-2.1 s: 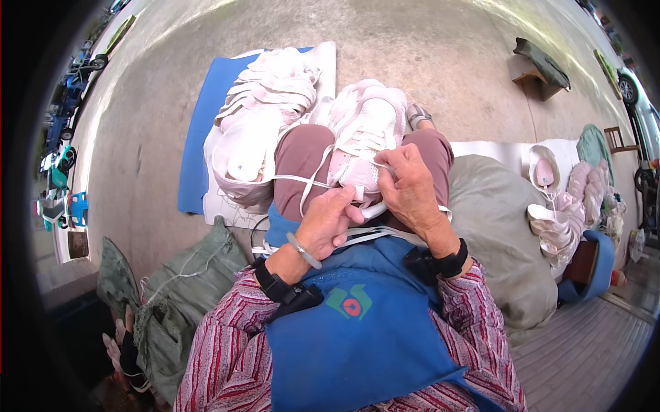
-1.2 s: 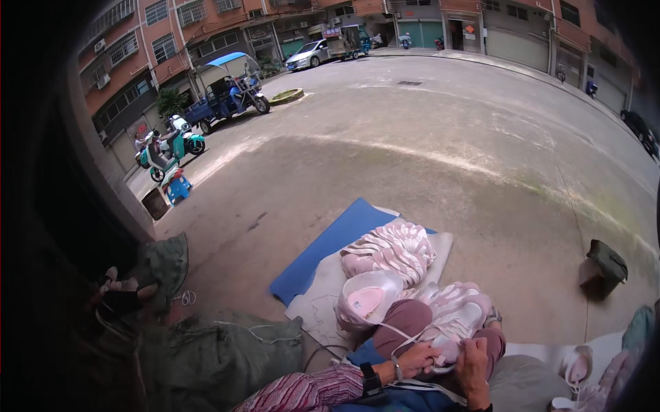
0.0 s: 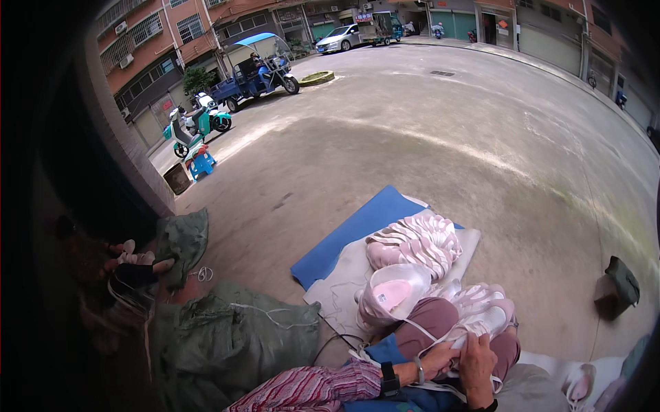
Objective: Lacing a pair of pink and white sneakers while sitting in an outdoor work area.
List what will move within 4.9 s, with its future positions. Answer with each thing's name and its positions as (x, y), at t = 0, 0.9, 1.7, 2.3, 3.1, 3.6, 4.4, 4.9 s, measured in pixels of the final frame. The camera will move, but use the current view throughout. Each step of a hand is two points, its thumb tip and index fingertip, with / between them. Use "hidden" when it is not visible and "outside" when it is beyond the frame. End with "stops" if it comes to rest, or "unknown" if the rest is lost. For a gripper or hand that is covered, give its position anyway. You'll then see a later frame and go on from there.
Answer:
left hand: (461, 352)/(465, 350) (464, 357)/(469, 351) (460, 353)/(466, 350) (461, 352)/(466, 350) (463, 352)/(470, 349) (461, 353)/(469, 351) (451, 342)/(455, 335) (470, 333)/(475, 327)
right hand: (466, 344)/(469, 342) (462, 350)/(469, 345) (467, 346)/(474, 339) (478, 340)/(479, 335) (479, 338)/(478, 336) (471, 343)/(474, 344) (472, 347)/(473, 346) (476, 336)/(477, 332)

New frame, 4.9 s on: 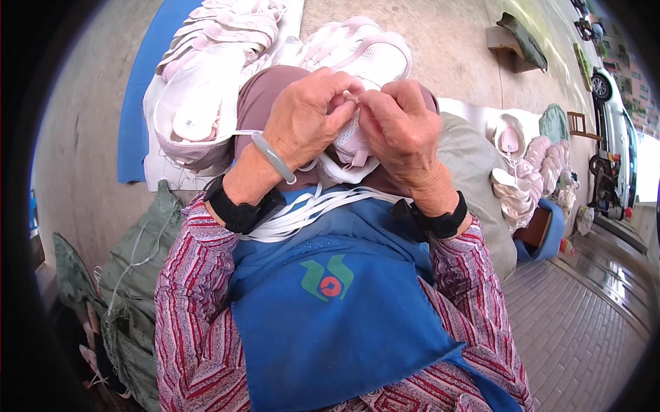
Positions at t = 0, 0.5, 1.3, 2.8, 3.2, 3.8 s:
pink and white sneaker upper: (363, 95) (364, 99) (362, 105) (354, 106) stops
white shoelace: (353, 93) (357, 96) (366, 105) (353, 112) (363, 111) (358, 109)
left hand: (351, 102)/(355, 89) (349, 98)/(358, 89) (348, 107)/(328, 108) (122, 97)/(125, 108) (282, 123)/(287, 113) (312, 103)/(318, 99)
right hand: (366, 104)/(366, 97) (365, 103)/(370, 101) (388, 134)/(389, 118) (418, 141)/(414, 132) (435, 141)/(432, 128) (399, 178)/(400, 175)

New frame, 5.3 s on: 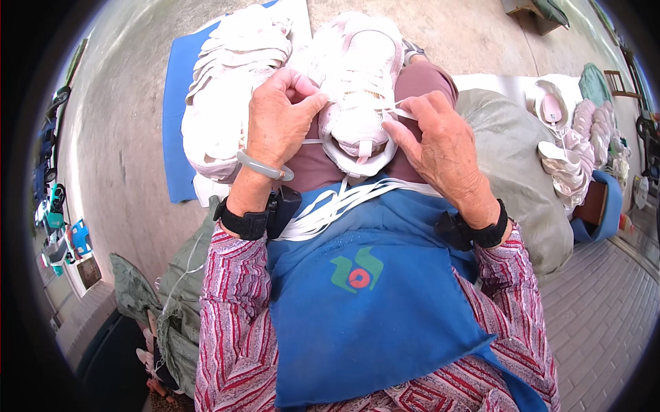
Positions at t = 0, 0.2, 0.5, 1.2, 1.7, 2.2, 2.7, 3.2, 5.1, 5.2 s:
white shoelace: (362, 99) (367, 97) (372, 93) (364, 92) (366, 92) (369, 98) (374, 117) (359, 105) (365, 116) (364, 115)
left hand: (323, 98)/(311, 97) (328, 97)/(315, 99) (333, 101)/(324, 92) (325, 113)/(322, 93) (325, 109)/(321, 102) (321, 114)/(314, 106) (400, 144)/(414, 172) (330, 150)/(345, 172) (295, 155)/(309, 168) (283, 153)/(296, 167)
right hand: (389, 130)/(406, 115) (393, 133)/(407, 116) (399, 129)/(400, 107) (320, 185)/(308, 178) (336, 116)/(340, 109) (364, 185)/(370, 188) (368, 297)/(370, 289) (398, 168)/(397, 164) (418, 163)/(415, 168) (426, 159)/(423, 163)

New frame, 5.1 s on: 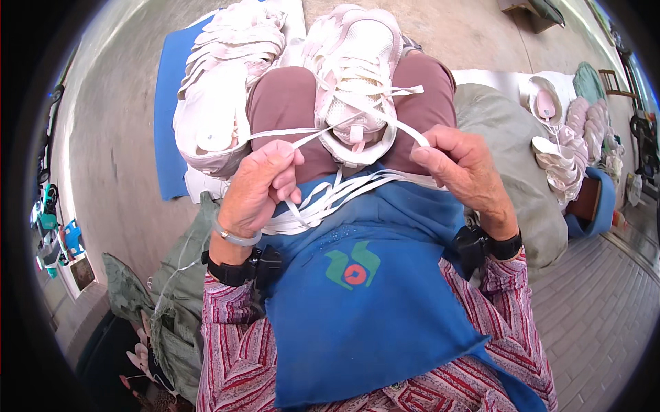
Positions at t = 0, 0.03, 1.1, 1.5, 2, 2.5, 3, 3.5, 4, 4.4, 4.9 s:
pink and white sneaker upper: (360, 91) (360, 91) (360, 91) (360, 91) (360, 91) (359, 88) (356, 84) (350, 81) stops
white shoelace: (360, 107) (360, 106) (334, 97) (352, 100) (359, 99) (361, 100) (362, 92) (358, 86) (356, 84) (355, 82) (368, 90)
left hand: (289, 147)/(303, 160) (276, 145)/(289, 159) (175, 123)/(189, 139) (177, 128)/(184, 106) (312, 112)/(316, 90) (318, 96)/(314, 90) (363, 119)/(366, 110) (357, 120)/(360, 107) (354, 122)/(356, 111) (355, 122)/(358, 110) (349, 120)/(345, 117)
right hand: (414, 154)/(411, 159) (422, 150)/(419, 155) (453, 135)/(437, 140) (464, 149)/(458, 136) (428, 157)/(418, 137) (423, 150)/(414, 139) (404, 116)/(404, 108) (397, 121)/(396, 116) (389, 120)/(388, 115) (384, 118)/(383, 110) (400, 139)/(402, 125)

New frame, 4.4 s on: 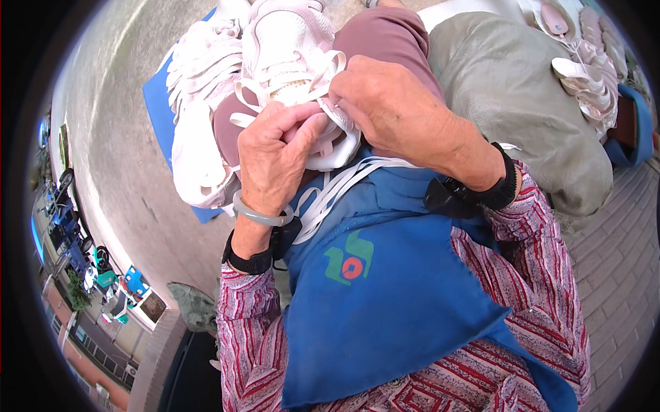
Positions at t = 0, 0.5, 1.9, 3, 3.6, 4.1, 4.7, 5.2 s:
pink and white sneaker upper: (291, 82) (295, 85) (315, 80) (288, 96) (300, 88) (299, 87) (298, 85) (304, 85)
white shoelace: (299, 84) (314, 89) (279, 95) (265, 97) (296, 76) (298, 74) (300, 76) (313, 69)
left hand: (321, 123)/(320, 108) (312, 125)/(308, 122) (223, 121)/(214, 89) (259, 138)/(263, 125) (283, 119)/(283, 116) (283, 112)/(288, 111) (285, 116)/(287, 111) (277, 79)/(270, 63)
right hand: (348, 108)/(344, 99) (372, 126)/(366, 112) (343, 117)/(331, 100) (321, 97)/(304, 79) (311, 120)/(312, 113) (309, 117)/(307, 110) (306, 117)/(303, 109) (329, 111)/(329, 108)

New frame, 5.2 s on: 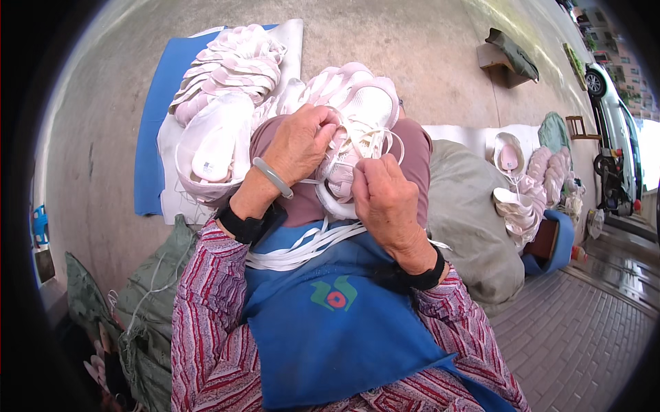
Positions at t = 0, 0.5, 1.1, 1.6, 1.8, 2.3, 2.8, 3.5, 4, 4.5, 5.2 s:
pink and white sneaker upper: (357, 144) (354, 145) (356, 142) (274, 120) (191, 145) (207, 151) (211, 139) stops
pink and white sneaker upper: hidden hidden hidden (359, 139) (350, 139) (357, 129) (354, 149) (342, 145) (345, 140) (349, 132) (349, 132)
left hand: (330, 126)/(330, 111) (314, 145)/(313, 139) (366, 216)/(353, 204) (195, 97)/(228, 104) (152, 141)/(168, 152) (210, 189)/(202, 183) (307, 171)/(312, 152) (306, 165)/(302, 159) (308, 181)/(300, 183) (309, 158)/(301, 161) (327, 162)/(331, 139)
right hand: (361, 171)/(364, 169) (402, 110)/(404, 103) (424, 112)/(404, 98) (355, 137)/(363, 120) (358, 141)/(365, 122) (342, 173)/(347, 152) (341, 204)/(375, 151) (352, 191)/(370, 150) (379, 160)/(374, 132) (352, 173)/(336, 144) (362, 170)/(367, 133)

